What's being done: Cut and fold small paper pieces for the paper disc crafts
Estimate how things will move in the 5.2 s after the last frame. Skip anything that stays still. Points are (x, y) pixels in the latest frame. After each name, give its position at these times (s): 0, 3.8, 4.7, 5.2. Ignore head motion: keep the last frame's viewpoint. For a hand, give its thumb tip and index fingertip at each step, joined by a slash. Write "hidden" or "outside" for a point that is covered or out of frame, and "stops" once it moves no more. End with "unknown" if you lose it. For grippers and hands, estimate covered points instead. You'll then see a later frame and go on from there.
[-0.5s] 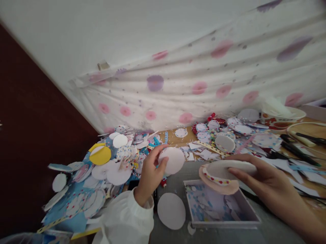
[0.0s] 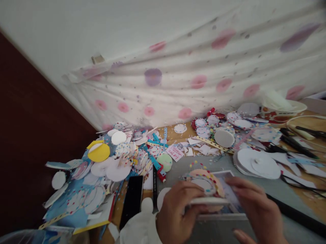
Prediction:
peach paper disc: (210, 182) (190, 215) (196, 222) (203, 227)
plain white paper disc: (209, 201) (234, 172) hidden hidden
white disc with colorful dots: (202, 183) (117, 140) stops
left hand: (211, 214)/(209, 194) (175, 196)/(188, 182) (183, 193)/(192, 178) unknown
right hand: (228, 217)/(231, 187) (247, 173)/(242, 179) (195, 215)/(197, 218) (208, 216)/(209, 231)

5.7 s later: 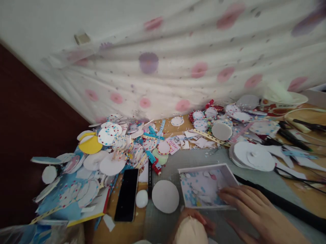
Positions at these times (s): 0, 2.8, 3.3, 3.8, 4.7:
peach paper disc: hidden (190, 210) (197, 213) (185, 212) (193, 243)
shallow white cardboard box: (209, 186) (202, 169) stops
black craft knife: (283, 203) (211, 226) (231, 230) (251, 234) (221, 200)
right hand: (230, 216)/(222, 201) (222, 237)/(212, 230) unknown

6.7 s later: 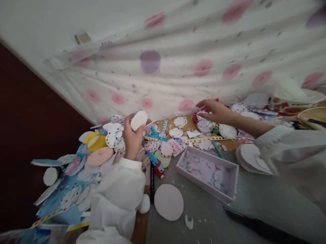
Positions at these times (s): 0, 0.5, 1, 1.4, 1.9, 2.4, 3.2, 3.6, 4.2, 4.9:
red disc with white stars: hidden hidden hidden (149, 153) (96, 211) (168, 225) (198, 231) (128, 169) (100, 147) (100, 147)
white paper disc with red scrap: hidden hidden hidden (152, 148) (94, 200) (173, 226) (250, 202) (239, 208) (222, 216) (223, 229)
small white paper disc: (139, 121) (114, 130) stops
pale disc with patterned rim: (205, 126) (201, 125) (194, 129) (183, 135) (137, 128) hidden hidden hidden hidden hidden
left hand: (143, 125)/(134, 114) (124, 139)/(109, 123) (172, 131)/(157, 114) (157, 151)/(147, 139) (91, 200)/(83, 199) (165, 236)/(159, 201) outside/(194, 197) (135, 167)/(122, 150) (230, 237)/(221, 237) (217, 226)/(215, 232)
right hand: (193, 115)/(191, 109) (196, 119)/(197, 115) unknown

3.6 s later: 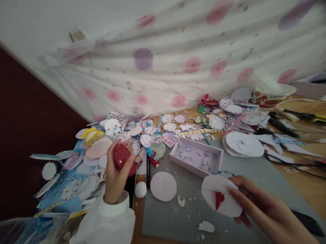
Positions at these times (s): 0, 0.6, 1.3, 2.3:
red disc with white stars: (124, 159) (97, 140) stops
white paper disc with red scrap: (217, 179) (205, 188) (205, 198) (207, 217)
left hand: (131, 153)/(118, 139) (209, 201)/(203, 204) (200, 195)/(200, 203) (203, 211)/(201, 214)

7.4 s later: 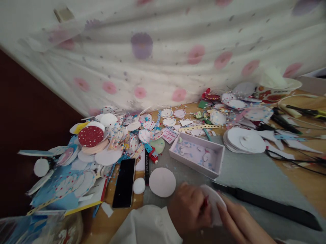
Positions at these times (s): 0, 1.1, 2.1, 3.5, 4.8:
white paper disc with red scrap: (214, 203) (189, 197) (186, 197) (188, 197) (205, 217)
right hand: (217, 206)/(207, 209) (190, 196)/(194, 201) (190, 205)/(193, 205) (191, 190)/(186, 193) (201, 210)/(210, 233)

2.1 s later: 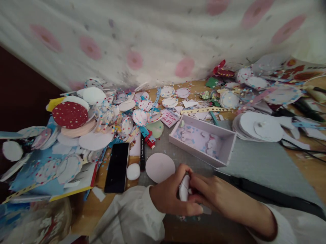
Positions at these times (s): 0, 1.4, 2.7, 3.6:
white paper disc with red scrap: (184, 188) (189, 190) (208, 215) (198, 204)
left hand: (201, 215)/(196, 178) (192, 200)/(197, 164) outside/(217, 192) outside/(193, 187)
right hand: (189, 195)/(191, 195) (192, 183)/(186, 185) (206, 209)/(212, 229) (254, 200)/(250, 182)

